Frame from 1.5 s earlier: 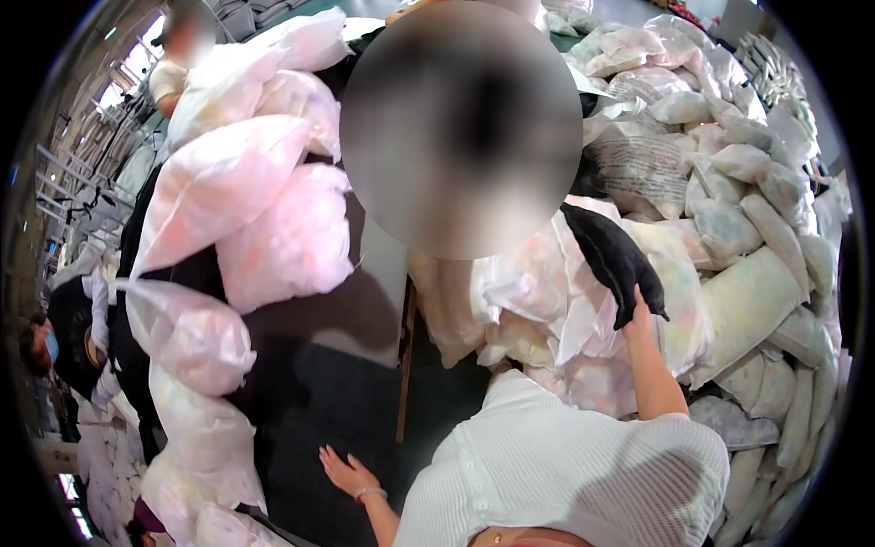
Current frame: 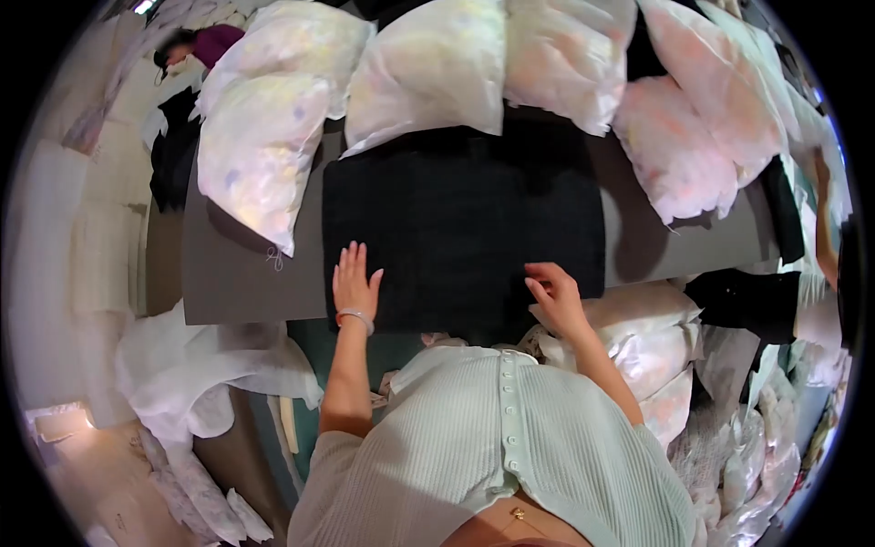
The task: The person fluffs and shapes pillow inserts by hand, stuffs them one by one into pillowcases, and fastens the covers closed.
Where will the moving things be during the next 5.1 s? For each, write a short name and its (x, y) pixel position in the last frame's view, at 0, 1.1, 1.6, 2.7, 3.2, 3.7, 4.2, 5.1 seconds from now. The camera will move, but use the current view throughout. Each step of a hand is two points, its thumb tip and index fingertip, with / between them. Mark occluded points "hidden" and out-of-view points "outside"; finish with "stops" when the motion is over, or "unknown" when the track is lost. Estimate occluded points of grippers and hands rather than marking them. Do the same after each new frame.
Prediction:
white pillow insert with pastel filling: (260, 153) (254, 151) (273, 242) (288, 244) (289, 238) (290, 243) (297, 250) (296, 256)
left hand: (380, 270)/(361, 244) (271, 210)/(245, 226) (289, 295)/(294, 300) (292, 257)/(289, 231) (326, 243)/(315, 207) (329, 256)/(311, 226) (319, 263)/(317, 242) unknown
right hand: (530, 280)/(528, 269) (521, 247)/(530, 242) (490, 203)/(485, 196) (376, 276)/(365, 261) (354, 255)/(340, 247) (382, 268)/(372, 268) (376, 278)/(371, 274) (309, 237)/(286, 210)

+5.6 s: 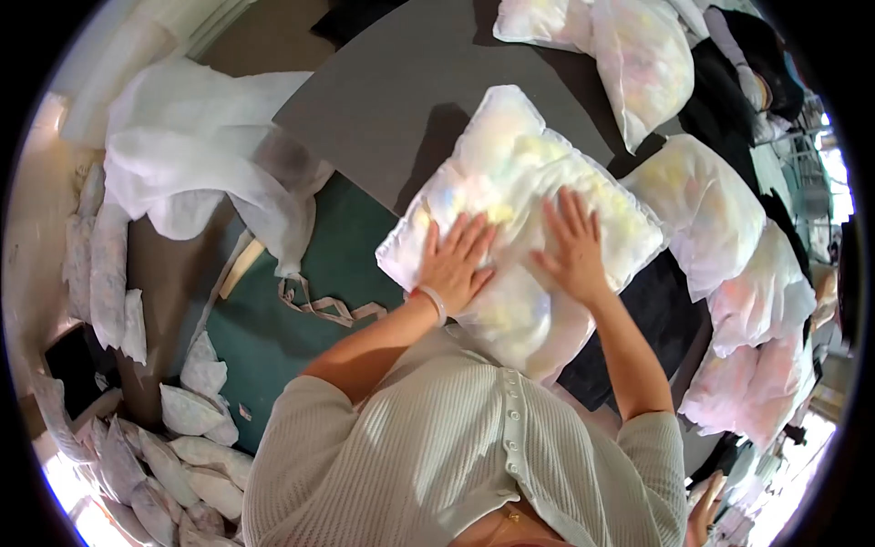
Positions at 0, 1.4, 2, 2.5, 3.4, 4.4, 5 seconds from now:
white pillow insert with pastel filling: (520, 235) (536, 261) (541, 263) (526, 250) (515, 211) (541, 217) (529, 215)
left hand: (490, 270)/(489, 227) (498, 235)/(508, 230) (520, 215)/(521, 189) (489, 185)/(503, 189) (381, 178)/(397, 187) (479, 178)/(485, 174) (501, 196)/(501, 193)
right hand: (541, 244)/(553, 195) (532, 223)/(536, 187) (520, 221)/(525, 213) (516, 227)/(502, 201) (443, 225)/(472, 168) (505, 216)/(487, 199) (533, 216)/(548, 188)

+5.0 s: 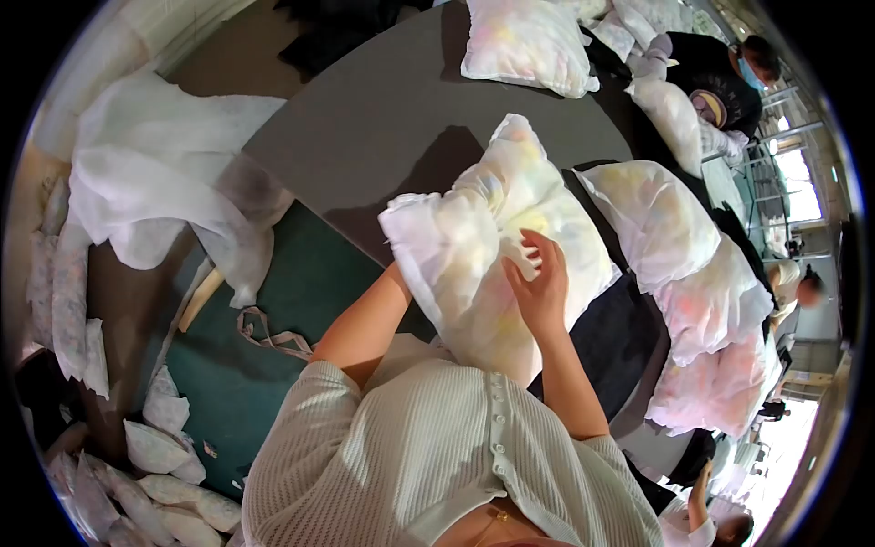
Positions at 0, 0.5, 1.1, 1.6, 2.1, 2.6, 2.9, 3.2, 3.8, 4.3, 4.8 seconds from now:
white pillow insert with pastel filling: (495, 253) (514, 255) (487, 248) (482, 252) (480, 249) (480, 251) (505, 253) (513, 265) (579, 234) (689, 383) (672, 393)
black pillowcase: (608, 335) (608, 335) (608, 335) (608, 335) (608, 335) (608, 335) (608, 335) (608, 335) (608, 335) (608, 335) (579, 331)
left hand: (469, 236)/(468, 232) (493, 242)/(489, 230) (385, 228)/(412, 212) (335, 239)/(379, 221) (415, 257)/(422, 235) (423, 267)/(419, 229) (511, 256)/(522, 215) (513, 266)/(523, 225) (534, 249)/(523, 206) (615, 432)/(632, 418) (576, 333)/(589, 321)
right hand: (504, 257)/(517, 230) (477, 273)/(461, 248) (453, 256)/(459, 237) (421, 280)/(421, 264) (439, 295)/(433, 267) (447, 293)/(441, 264) (499, 293)/(517, 253) (513, 295)/(528, 260) (588, 277)/(625, 257) (677, 407)/(702, 411) (668, 413)/(677, 403)

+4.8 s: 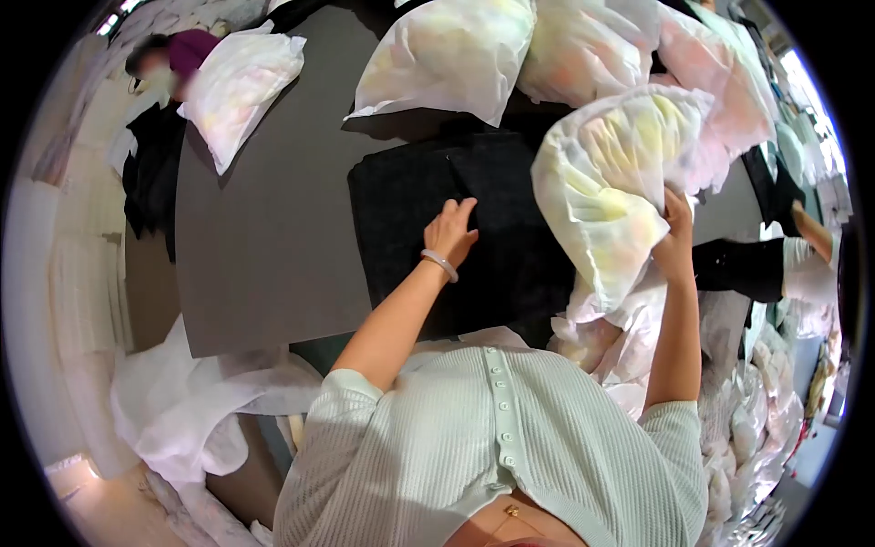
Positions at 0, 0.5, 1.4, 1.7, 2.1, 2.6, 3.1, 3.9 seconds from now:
white pillow insert with pastel filling: (615, 185) (486, 197) (508, 213) (516, 214) (506, 197) (494, 190) stops
black pillowcase: (458, 232) (402, 242) (414, 163) (430, 156) (413, 144) (402, 172) (372, 189) (363, 225)
left hand: (473, 229)/(472, 207) (449, 235)/(439, 214) (396, 211)/(392, 201) (439, 193)/(430, 177) (397, 190)/(385, 173) (422, 191)/(414, 177) (383, 211)/(372, 222) (440, 189)/(428, 201)
right hand: (635, 212)/(638, 187) (522, 195)/(488, 152) (485, 231)/(456, 218) (484, 247)/(480, 241) (469, 240)/(438, 194) (424, 213)/(415, 198) (450, 238)/(430, 226) (428, 262)/(414, 263)

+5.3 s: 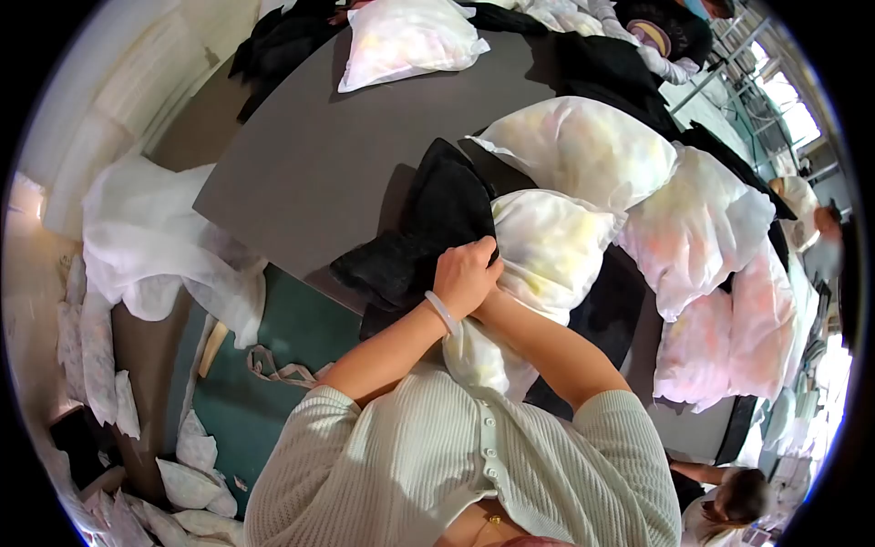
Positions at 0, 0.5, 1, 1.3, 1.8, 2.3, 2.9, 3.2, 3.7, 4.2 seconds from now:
white pillow insert with pastel filling: (533, 267) (532, 262) (525, 257) (521, 287) (523, 270) (553, 296) (512, 256) (467, 218) (455, 221) (406, 217)
black pillowcase: (424, 230) (427, 228) (424, 216) (428, 224) (444, 253) (418, 312) (418, 312) (418, 312) (429, 292) (438, 269)
left hand: (500, 256)/(483, 259) (501, 253)/(485, 257) (484, 255)/(470, 257) (451, 258)/(433, 262) (476, 309)/(461, 313) (576, 222)/(559, 204) (495, 306)/(557, 270) (443, 191)/(468, 171) (423, 184)/(479, 167) (375, 179)/(392, 167)
right hand: (448, 279)/(447, 269) (440, 252)/(444, 226) (425, 251)/(431, 222) (448, 282)/(451, 244) (464, 290)/(470, 265) (552, 346)/(566, 330) (513, 295)/(521, 281) (496, 258)/(493, 252) (456, 237)/(463, 227) (456, 217)/(462, 222)

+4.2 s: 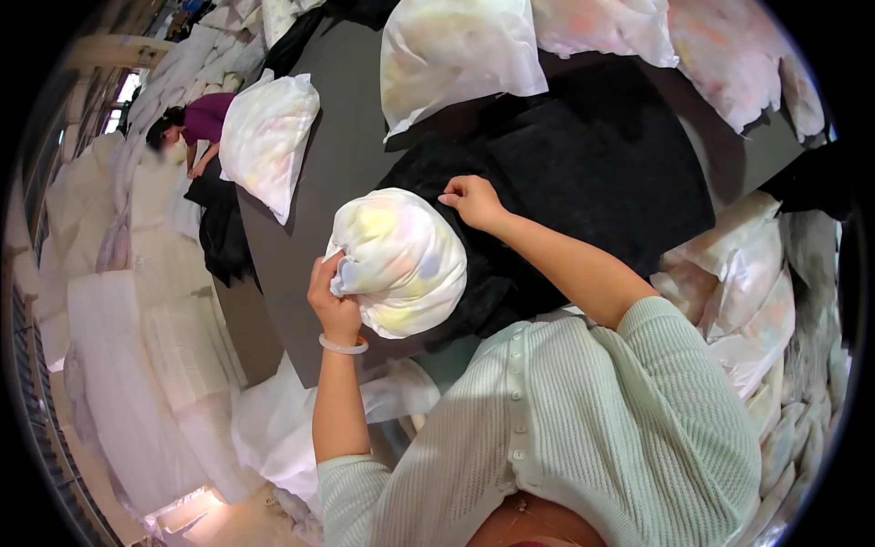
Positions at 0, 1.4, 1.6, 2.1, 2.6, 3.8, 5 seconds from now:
white pillow insert with pastel filling: (399, 263) (408, 263) (424, 265) (450, 214) (463, 220) (439, 188) (441, 192)
black pillowcase: (472, 253) (484, 253) (488, 244) (459, 238) (471, 250) (498, 209) (511, 209)
left hand: (351, 270)/(347, 251) (377, 277)/(375, 259) (420, 268)/(421, 259) (481, 201)/(482, 188) (471, 207)/(492, 185) (514, 227)/(503, 194) (489, 243)/(500, 235)
right hand: (440, 201)/(449, 197) (430, 188)/(431, 193) (414, 199)/(420, 208) (491, 191)/(483, 164) (498, 173)/(502, 160) (501, 116)/(509, 122) (489, 202)/(503, 200)

